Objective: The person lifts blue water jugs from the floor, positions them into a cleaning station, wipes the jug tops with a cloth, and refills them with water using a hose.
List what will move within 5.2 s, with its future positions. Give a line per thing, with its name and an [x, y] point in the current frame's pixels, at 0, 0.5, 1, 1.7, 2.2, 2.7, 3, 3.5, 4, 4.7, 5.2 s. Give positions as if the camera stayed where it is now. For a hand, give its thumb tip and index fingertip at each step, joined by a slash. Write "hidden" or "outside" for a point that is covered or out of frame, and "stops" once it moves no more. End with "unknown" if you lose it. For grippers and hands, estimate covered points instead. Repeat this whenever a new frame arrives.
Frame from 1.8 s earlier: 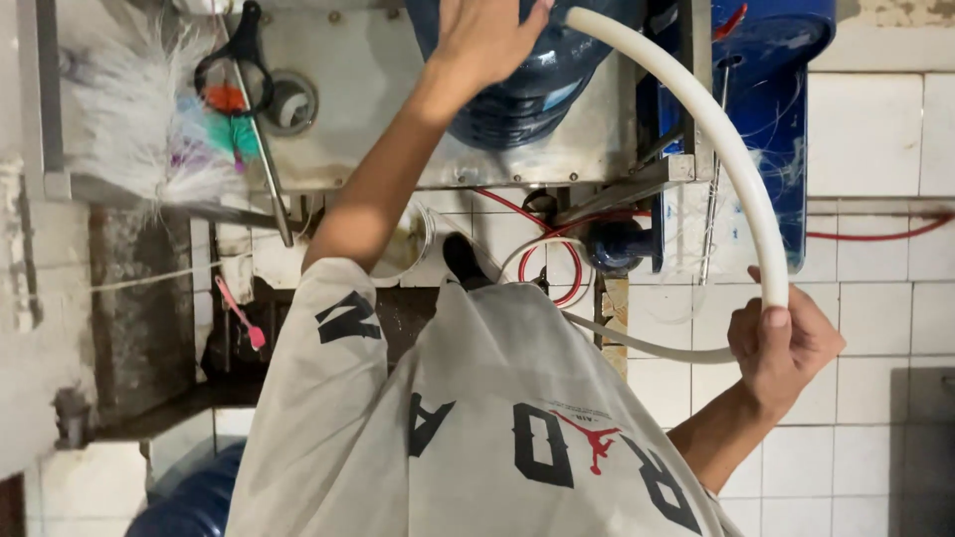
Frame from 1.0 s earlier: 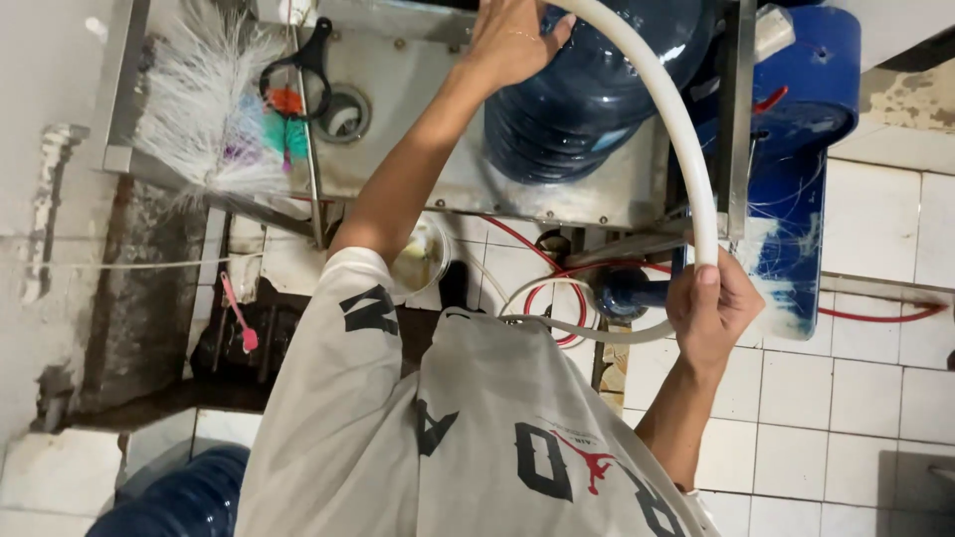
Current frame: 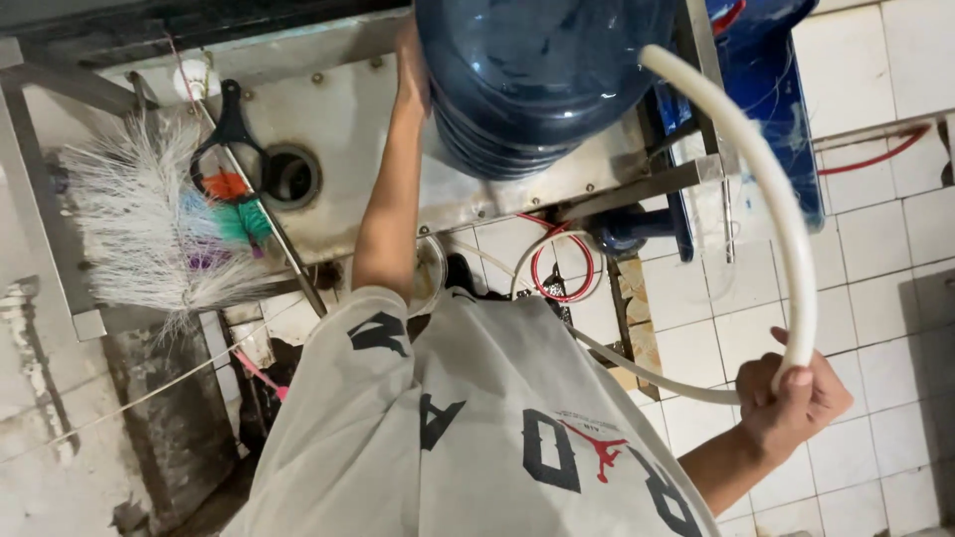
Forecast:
blue water jug: [534, 72] [533, 95] [551, 68] [551, 68] [552, 16] [892, 58] outside outside outside outside outside
white hose: [779, 201] [822, 198] [682, 170] [598, 186] [662, 176] [662, 176] [662, 176] [662, 176] [662, 176] hidden hidden
left hand: [417, 8]/[444, 0] [435, 129]/[429, 107] [429, 243]/[414, 234] [369, 235]/[365, 224] [408, 40]/[431, 5] outside outside outside outside outside outside
right hand: [806, 369]/[775, 333] [841, 333]/[807, 306] [699, 87]/[686, 89] [603, 50]/[595, 47] [667, 84]/[641, 68] [871, 287]/[841, 206] outside outside outside outside outside

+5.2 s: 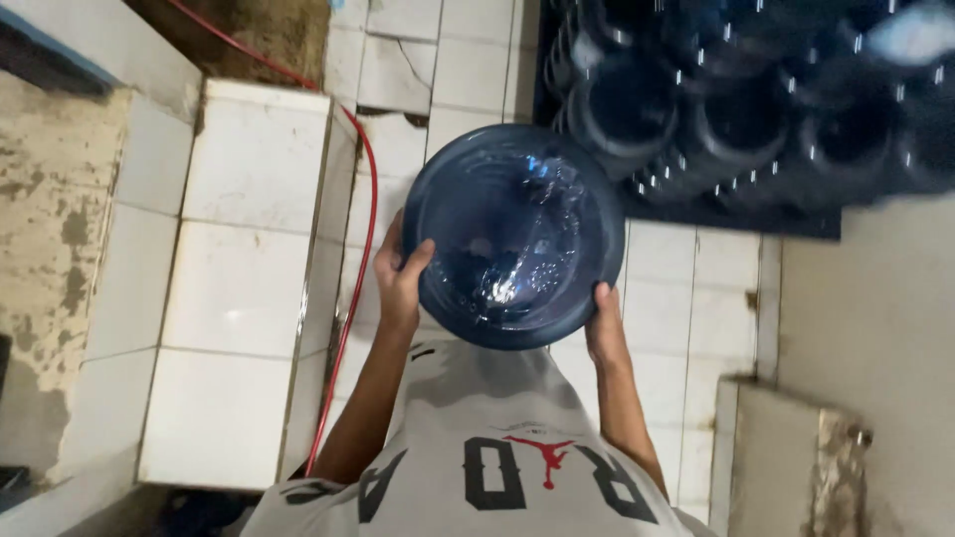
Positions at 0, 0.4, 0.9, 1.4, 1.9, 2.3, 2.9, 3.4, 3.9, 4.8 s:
blue water jug: [513, 236] [480, 36] outside outside outside outside outside outside outside hidden
left hand: [432, 242]/[416, 205] [394, 29]/[373, 7] outside outside outside outside outside outside outside [593, 184]/[601, 200]
right hand: [607, 285]/[593, 260] [581, 60]/[572, 59] outside outside outside outside outside outside outside [440, 172]/[439, 189]

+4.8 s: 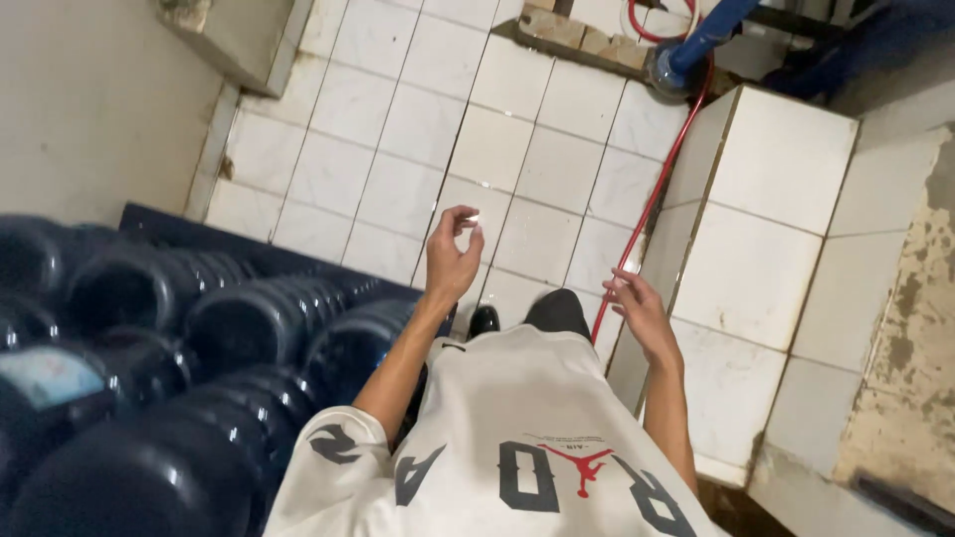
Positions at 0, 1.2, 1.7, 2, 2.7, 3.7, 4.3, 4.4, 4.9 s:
left hand: [478, 228]/[472, 211] outside outside outside outside outside outside outside outside
right hand: [617, 281]/[612, 272] outside outside outside outside outside outside outside outside

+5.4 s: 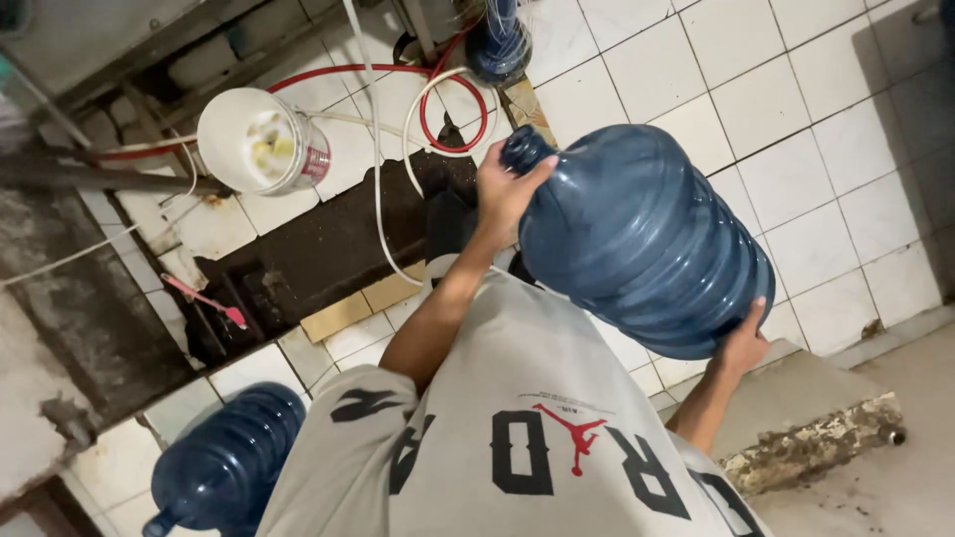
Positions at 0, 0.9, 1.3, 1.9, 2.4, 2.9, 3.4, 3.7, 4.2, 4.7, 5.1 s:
blue water jug: [645, 242] [594, 232] [568, 230] [566, 224] [546, 143] [530, 79] outside [512, 1] stops
left hand: [550, 159]/[529, 139] outside/[515, 7] [534, 1]/[521, 24] outside/[515, 21] outside outside outside outside outside outside outside
right hand: [763, 299]/[734, 310] [638, 233]/[623, 268] [624, 205]/[606, 236] [637, 187]/[626, 219] [630, 89]/[620, 133] outside/[585, 41] outside outside outside outside outside

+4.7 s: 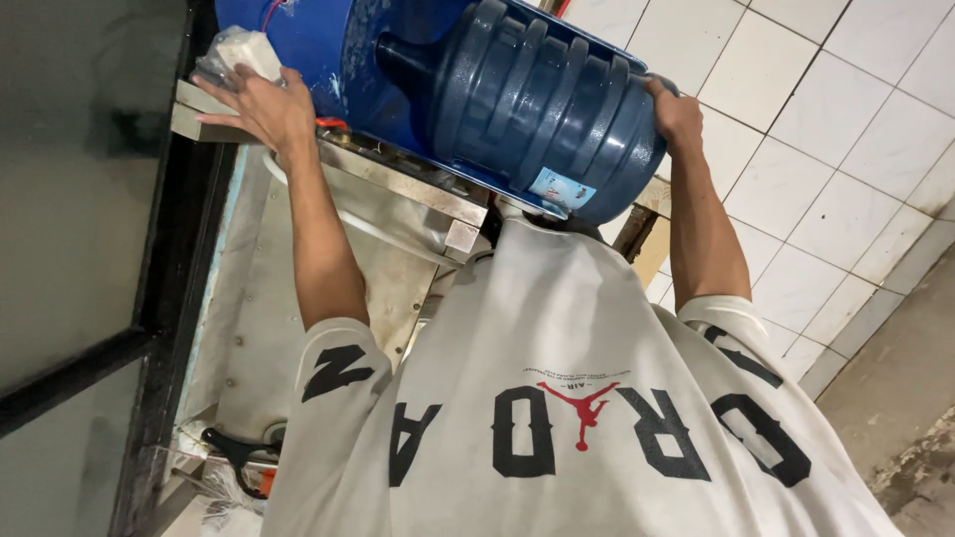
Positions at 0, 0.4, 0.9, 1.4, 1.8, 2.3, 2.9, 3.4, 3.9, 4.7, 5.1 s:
blue water jug: [540, 112] [541, 110] [545, 112] [545, 109] [545, 107] [548, 112] [655, 160] [918, 224] [927, 107] [344, 308] [293, 317]
left hand: [287, 71]/[250, 72] [288, 71]/[260, 76] [286, 74]/[260, 82] [279, 73]/[262, 83] [281, 74]/[268, 86] [247, 71]/[205, 65] [545, 89]/[534, 108] [722, 204]/[746, 212] [711, 201]/[741, 155] [331, 340]/[347, 311] [323, 313]/[335, 278]
right hand: [649, 84]/[669, 107] [650, 88]/[663, 115] [641, 117]/[664, 139] [622, 154]/[661, 151] [619, 155]/[663, 153] [621, 143]/[666, 148] [746, 203]/[770, 205] outside outside [456, 386]/[405, 330] [301, 465]/[189, 501]

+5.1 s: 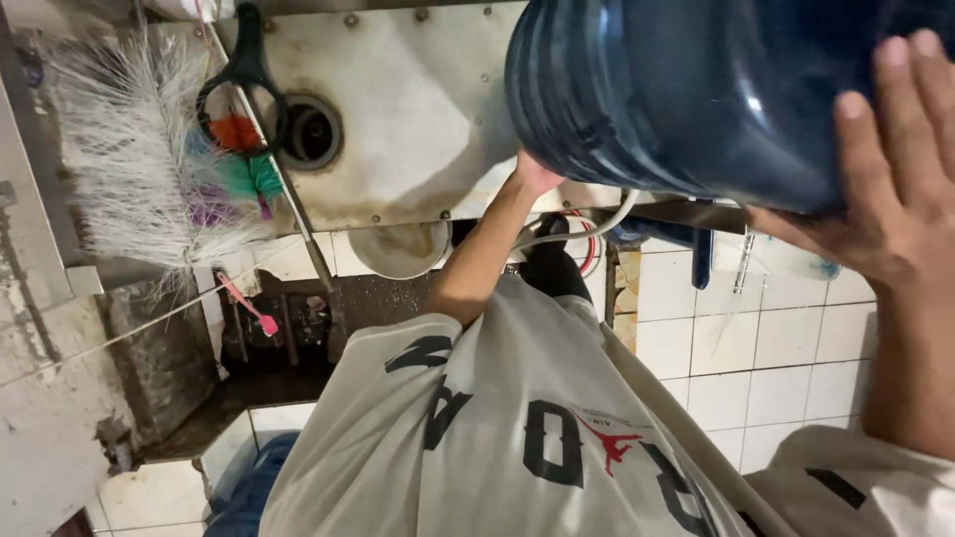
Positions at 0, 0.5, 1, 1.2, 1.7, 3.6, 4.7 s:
blue water jug: [716, 97] [684, 62] [692, 56] [687, 65] [657, 70] hidden hidden
left hand: [534, 106]/[580, 105] [517, 120]/[556, 105] [468, 143]/[486, 140] [458, 125]/[453, 111] [554, 59]/outside unknown
right hand: [747, 200]/[845, 96] [688, 165]/[725, 75] [703, 176]/[698, 113] [716, 182]/[697, 131] [697, 166]/[757, 64] unknown

